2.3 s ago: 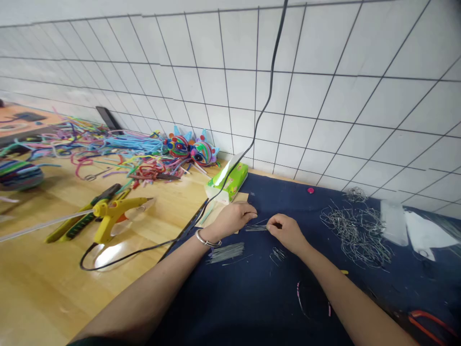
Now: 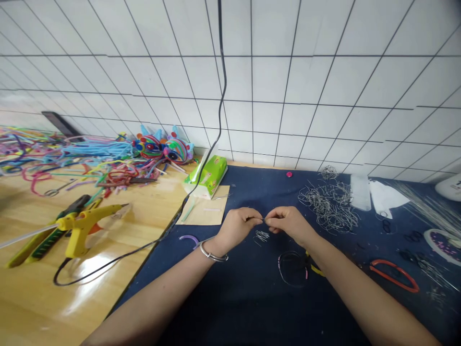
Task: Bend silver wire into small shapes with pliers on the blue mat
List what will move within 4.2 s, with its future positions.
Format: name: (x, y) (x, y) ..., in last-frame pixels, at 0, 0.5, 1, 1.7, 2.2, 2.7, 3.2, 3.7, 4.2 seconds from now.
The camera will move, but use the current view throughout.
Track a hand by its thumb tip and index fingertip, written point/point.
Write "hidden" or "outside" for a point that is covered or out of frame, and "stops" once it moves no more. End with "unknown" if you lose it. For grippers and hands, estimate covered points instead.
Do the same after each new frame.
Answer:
left hand: (261, 220)/(264, 221) (264, 218)/(264, 218) (263, 220)/(262, 220) (264, 219)/(262, 220) (263, 221)/(261, 221) (255, 219)/(257, 220) (234, 211)/(234, 214) (238, 211)/(237, 212) (241, 210)/(240, 211)
right hand: (268, 220)/(265, 221) (268, 218)/(267, 218) (267, 218)/(266, 218) (267, 219)/(265, 218) (266, 220)/(266, 221) (268, 225)/(267, 226) (266, 226)/(263, 230) stops

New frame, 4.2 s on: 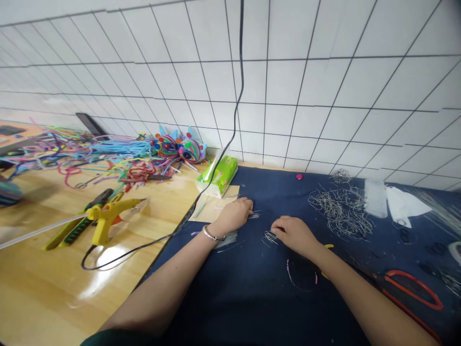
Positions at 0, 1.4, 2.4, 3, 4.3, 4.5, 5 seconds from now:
left hand: (251, 210)/(250, 212) (263, 224)/(262, 229) (268, 220)/(272, 224) (273, 217)/(273, 220) (277, 220)/(274, 224) (273, 220)/(272, 222) (251, 216)/(252, 217)
right hand: (275, 228)/(273, 232) (276, 224)/(276, 230) (275, 224)/(273, 225) (278, 219)/(277, 219) (281, 218)/(278, 217) (280, 218)/(277, 219) (273, 236)/(269, 241)

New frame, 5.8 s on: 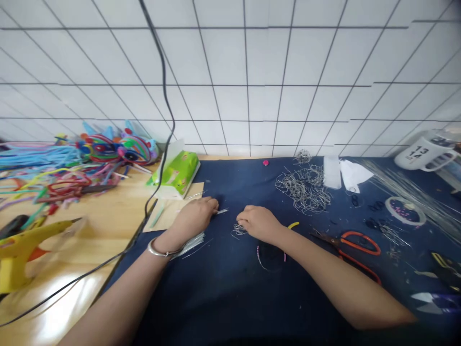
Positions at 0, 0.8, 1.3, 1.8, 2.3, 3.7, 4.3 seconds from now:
short silver wire piece: hidden hidden hidden (236, 216) (248, 213) (246, 214) (250, 219)
left hand: (214, 210)/(214, 213) (209, 207)/(212, 211) (214, 206)/(214, 208) (236, 218)/(235, 214) (242, 215)/(248, 219) (242, 206)/(242, 209) (244, 221)/(245, 226)
right hand: (241, 221)/(239, 225) (242, 214)/(238, 217) (241, 215)/(237, 218) (240, 218)/(241, 222) (254, 216)/(254, 219) (253, 217)/(252, 220) (253, 221)/(251, 222)

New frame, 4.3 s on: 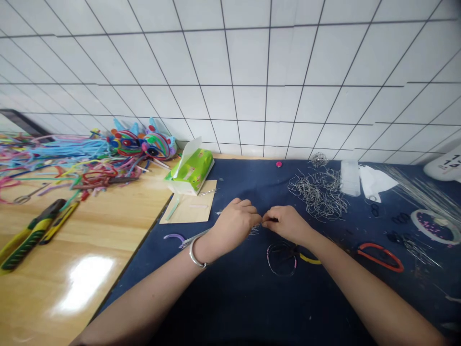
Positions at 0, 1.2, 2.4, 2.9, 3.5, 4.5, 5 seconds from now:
short silver wire piece: (262, 221) (261, 215) (263, 207) (263, 210) (262, 210) (256, 219) hidden
left hand: (257, 223)/(257, 228) (257, 218)/(260, 218) (263, 211)/(263, 211) (261, 211)/(262, 214) (264, 214)/(263, 215) (238, 205)/(242, 210) (223, 207)/(226, 210)
right hand: (265, 224)/(263, 225) (264, 216)/(265, 218) (268, 209)/(265, 208) (267, 211)/(266, 213) (266, 211)/(265, 213) (261, 219)/(257, 221) (255, 225)/(249, 227)

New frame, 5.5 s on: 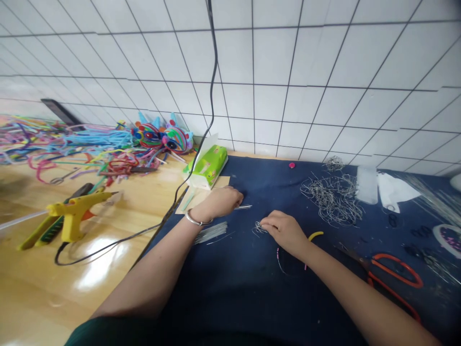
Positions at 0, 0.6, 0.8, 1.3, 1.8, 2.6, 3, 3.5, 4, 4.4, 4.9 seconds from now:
short silver wire piece: hidden (255, 205) (265, 209) (268, 212) (272, 210) (273, 209) (273, 210) (273, 210) (275, 214) (275, 215) (272, 218)
left hand: (237, 202)/(238, 206) (246, 203)/(249, 207) (254, 208)/(258, 213) (261, 213)/(268, 216) (266, 209)/(272, 211) (265, 212)/(264, 209) (267, 213)/(269, 210) (260, 207)/(263, 210) (267, 214)/(270, 215) (267, 216)/(269, 219) (266, 216)/(269, 222)
right hand: (266, 224)/(259, 226) (272, 217)/(266, 215) (277, 212)/(271, 206) (275, 214)/(268, 210) (279, 209)/(276, 213) (284, 207)/(282, 211) (283, 209)/(281, 214) (286, 204)/(281, 207) (278, 218)/(276, 219) (279, 219)/(281, 224) (275, 221)/(274, 224)

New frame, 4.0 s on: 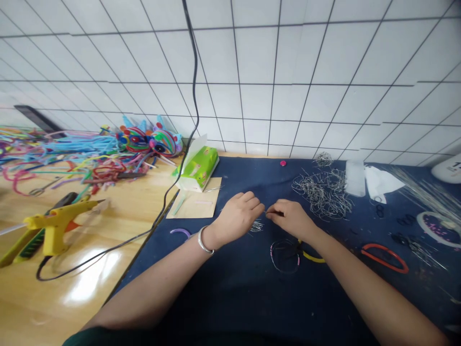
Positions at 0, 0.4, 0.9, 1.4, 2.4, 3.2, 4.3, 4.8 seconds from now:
short silver wire piece: (266, 211) (266, 213) (264, 215) (267, 212) (264, 215) (268, 208) (268, 212) (253, 224)
left hand: (258, 212)/(261, 213) (258, 214)/(261, 217) (257, 214)/(260, 219) (260, 210)/(265, 212) (263, 218)/(264, 217) (268, 208)/(267, 209) (270, 212)/(267, 214) (237, 207)/(236, 203)
right hand: (269, 215)/(268, 217) (271, 216)/(273, 221) (267, 219)/(266, 222) (272, 213)/(269, 217) (268, 216)/(269, 219) (272, 205)/(270, 208) (271, 206)/(269, 208) (259, 222)/(256, 226)

